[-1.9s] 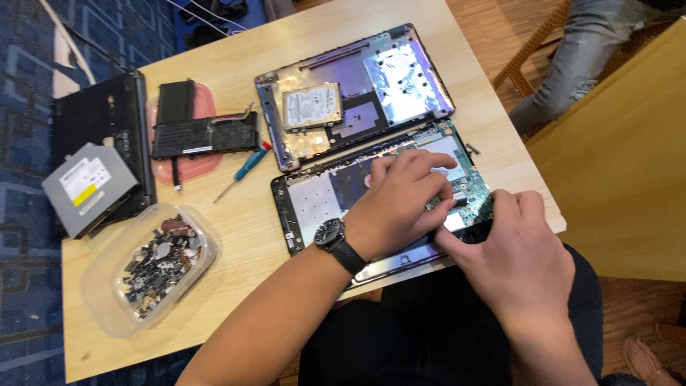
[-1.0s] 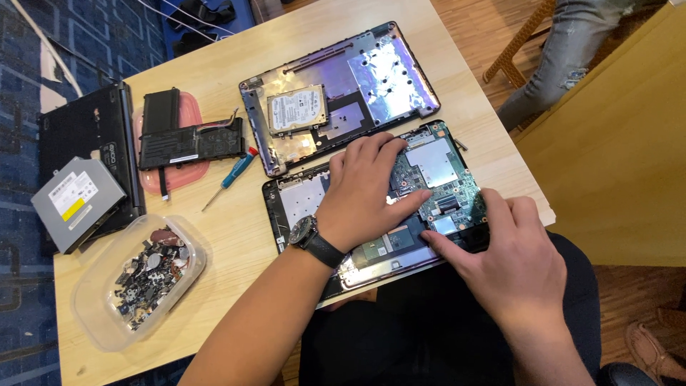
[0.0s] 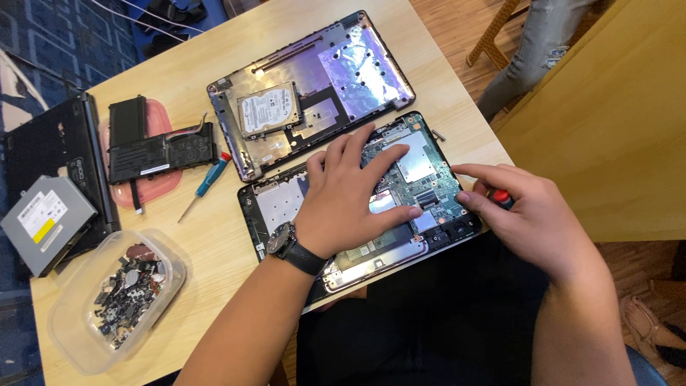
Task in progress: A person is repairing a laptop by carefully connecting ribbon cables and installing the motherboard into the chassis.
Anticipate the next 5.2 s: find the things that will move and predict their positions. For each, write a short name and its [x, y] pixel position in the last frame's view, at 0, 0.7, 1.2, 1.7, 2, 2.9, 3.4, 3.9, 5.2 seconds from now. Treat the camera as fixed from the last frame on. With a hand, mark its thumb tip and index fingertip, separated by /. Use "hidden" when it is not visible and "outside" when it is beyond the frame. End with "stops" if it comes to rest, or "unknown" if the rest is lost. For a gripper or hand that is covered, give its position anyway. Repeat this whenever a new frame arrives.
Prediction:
teal screwdriver with red cap: [499, 198] [507, 198] [507, 199] [486, 201] [472, 202] [461, 203] [465, 205] [466, 209] hidden
left hand: [420, 211]/[407, 149] [420, 237]/[419, 170] [420, 235]/[425, 202] [420, 236]/[420, 184] stops
right hand: [461, 198]/[453, 171] [461, 200]/[454, 176] [459, 199]/[453, 175] [447, 205]/[451, 186] [426, 205]/[435, 201] stops

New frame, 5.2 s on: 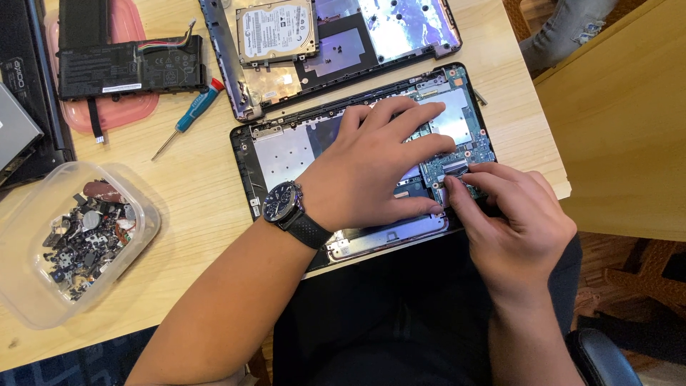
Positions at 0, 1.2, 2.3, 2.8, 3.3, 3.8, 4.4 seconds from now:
left hand: [435, 212]/[446, 151] [438, 213]/[443, 162] [440, 207]/[449, 168] [430, 208]/[447, 138] [432, 206]/[443, 137] stops
right hand: [451, 175]/[464, 177] [453, 178]/[473, 164] [451, 177]/[469, 163] [450, 175]/[466, 165] [450, 184]/[452, 172] [451, 171]/[467, 167] [469, 170]/[480, 167]

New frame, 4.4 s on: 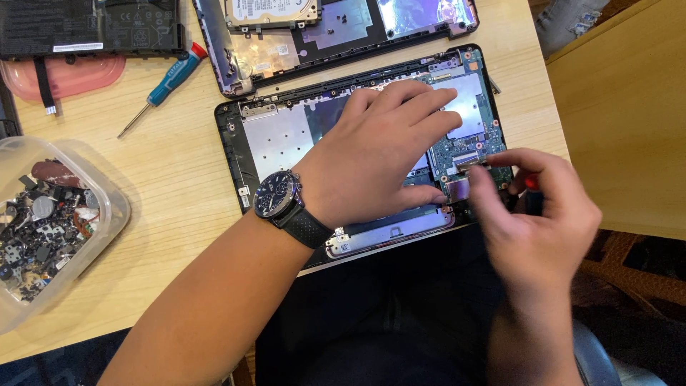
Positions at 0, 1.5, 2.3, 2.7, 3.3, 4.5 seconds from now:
teal screwdriver with red cap: [531, 183] [513, 151] [506, 209] [497, 202] [505, 204] [508, 199]
short black ribbon cable: [466, 162] [472, 152] [459, 176] [464, 165] [462, 175] [467, 167]
left hand: [438, 203]/[455, 127] [463, 156]/[455, 139] [450, 149]/[451, 141] [447, 149]/[447, 141] [441, 149]/[447, 142] [445, 161]/[458, 143]
right hand: [481, 164]/[494, 161] [483, 145]/[485, 126] [457, 176]/[472, 166] [454, 170]/[463, 160] [453, 176]/[480, 168] [463, 174]/[485, 168]

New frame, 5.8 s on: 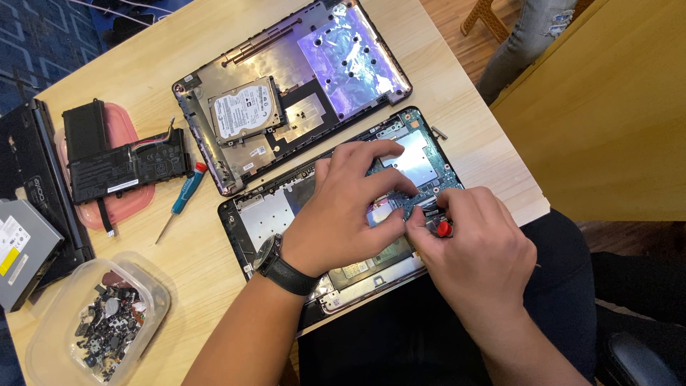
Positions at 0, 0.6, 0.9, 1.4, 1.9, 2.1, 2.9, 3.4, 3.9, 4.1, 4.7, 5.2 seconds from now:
teal screwdriver with red cap: [444, 229] [476, 225] [480, 221] [460, 238] [450, 237] [448, 241] [458, 234] [467, 232] [467, 229] [466, 228] [547, 200] [528, 195]
left hand: [406, 215]/[412, 201] [403, 218]/[410, 200] [416, 219]/[411, 200] [402, 207]/[410, 199] [395, 204]/[407, 196] [396, 204]/[406, 196] [395, 211]/[406, 197] [395, 212]/[405, 197] [408, 213]/[408, 196] [407, 212]/[408, 195] [411, 230]/[426, 205] [420, 242]/[435, 202]
right hand: [423, 209]/[441, 206] [439, 219]/[437, 208] [438, 216]/[442, 214] [426, 220]/[442, 202] [428, 207]/[439, 207] [424, 205]/[431, 210] [420, 213]/[434, 206] [426, 214]/[444, 203] [425, 216]/[442, 206] [425, 215]/[442, 206] [503, 158]/[523, 160] [510, 152]/[507, 165]

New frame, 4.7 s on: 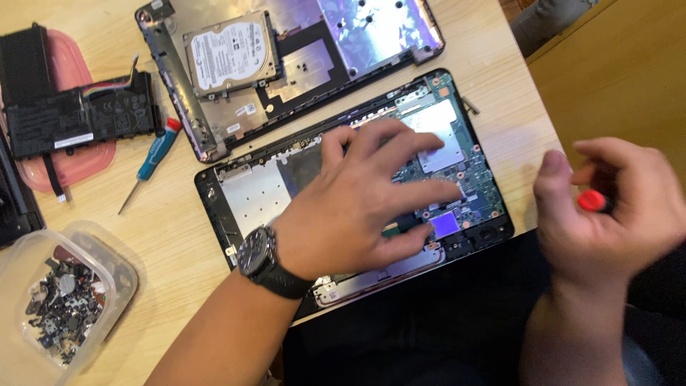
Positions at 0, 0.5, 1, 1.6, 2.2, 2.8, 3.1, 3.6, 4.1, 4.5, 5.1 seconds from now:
teal screwdriver with red cap: [595, 203] [568, 194] [568, 191] [567, 177] [544, 177] [505, 124] [499, 124] [502, 125] stops
left hand: [433, 226]/[454, 199] [442, 241]/[467, 196] [449, 266]/[463, 200] [450, 257]/[462, 200] [460, 235]/[461, 149] [458, 237]/[458, 151] [399, 206]/[409, 146] [209, 89]/[214, 89] [292, 86]/[290, 83] [290, 73]/[283, 77] [397, 179]/[394, 179]
right hand: [549, 148]/[570, 152] [555, 141]/[548, 155] [554, 140]/[547, 155] [496, 193]/[503, 157] [494, 209]/[484, 162] [465, 98]/[493, 96] [455, 108]/[483, 100] [469, 98]/[486, 99] stops

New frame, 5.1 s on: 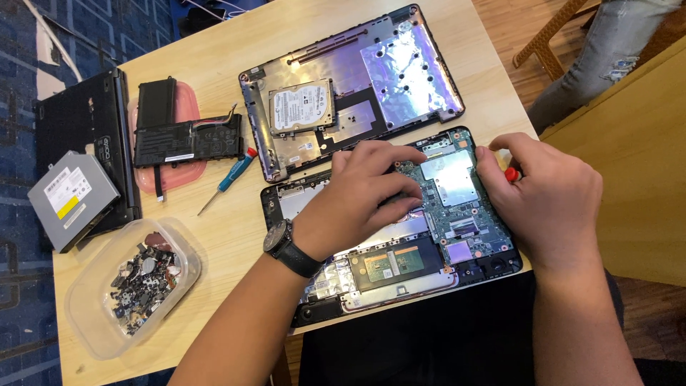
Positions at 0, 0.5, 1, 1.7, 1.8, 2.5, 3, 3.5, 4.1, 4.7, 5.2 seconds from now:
teal screwdriver with red cap: [512, 174] [572, 169] [461, 133] [450, 137] [446, 139] [432, 152] [430, 152] [431, 152] [433, 152] [433, 158] hidden
left hand: [417, 203]/[415, 204] [410, 188]/[419, 184] [411, 214]/[412, 169] [409, 216]/[412, 170] [409, 216]/[412, 169] [408, 220]/[404, 199] [412, 224]/[406, 205] [411, 227]/[412, 202] [409, 228]/[408, 196] stops
right hand: [486, 148]/[497, 153] [533, 133]/[530, 123] [464, 60]/[465, 112] [455, 63]/[453, 112] [445, 70]/[446, 117] [420, 90]/[426, 129] [415, 93]/[422, 134] [416, 92]/[422, 134] [419, 93]/[428, 131] [413, 120]/[430, 140] [439, 208]/[412, 202]

